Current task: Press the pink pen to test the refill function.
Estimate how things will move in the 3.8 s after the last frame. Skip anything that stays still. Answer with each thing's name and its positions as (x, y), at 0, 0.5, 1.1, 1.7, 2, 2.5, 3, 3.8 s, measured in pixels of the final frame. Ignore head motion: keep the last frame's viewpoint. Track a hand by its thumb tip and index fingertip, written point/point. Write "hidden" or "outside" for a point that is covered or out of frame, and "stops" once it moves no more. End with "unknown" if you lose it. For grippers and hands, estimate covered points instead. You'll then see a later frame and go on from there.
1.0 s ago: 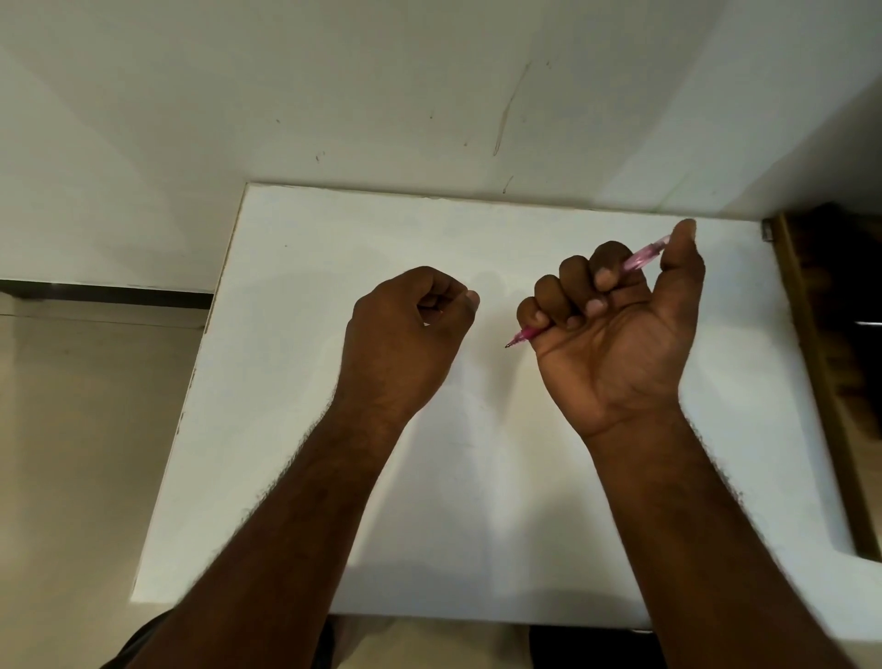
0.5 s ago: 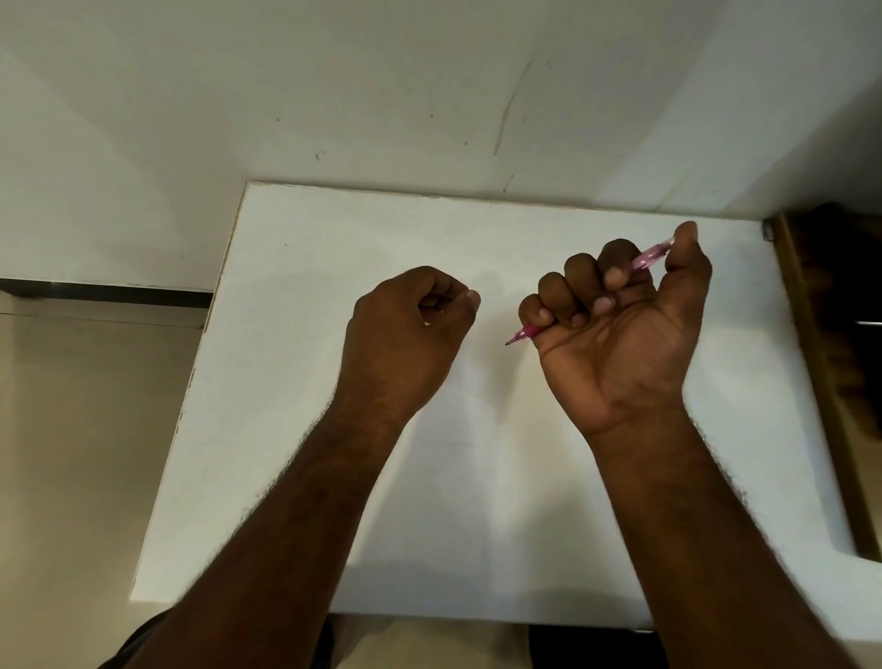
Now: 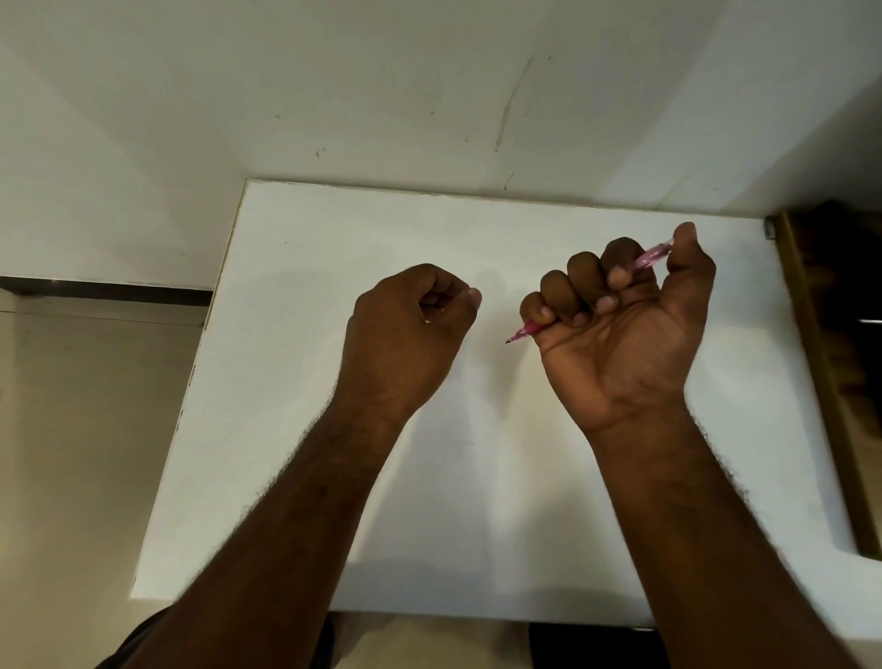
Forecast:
pink mechanical pencil: (594, 290) (596, 289) (600, 294) (608, 301) (609, 300) (610, 299) (605, 300) (515, 339)
left hand: (469, 287)/(463, 297) (470, 287)/(464, 297) (471, 289)/(464, 299) (491, 311)/(469, 298) (492, 314)/(469, 297) (504, 316)/(472, 297) (477, 311)/(463, 295) (442, 342)/(446, 322)
right hand: (668, 229)/(611, 290) (675, 230)/(612, 288) (680, 239)/(620, 289) (696, 260)/(647, 296) (692, 263)/(648, 294) (693, 262)/(645, 295) (690, 255)/(639, 289) (515, 301)/(518, 298)

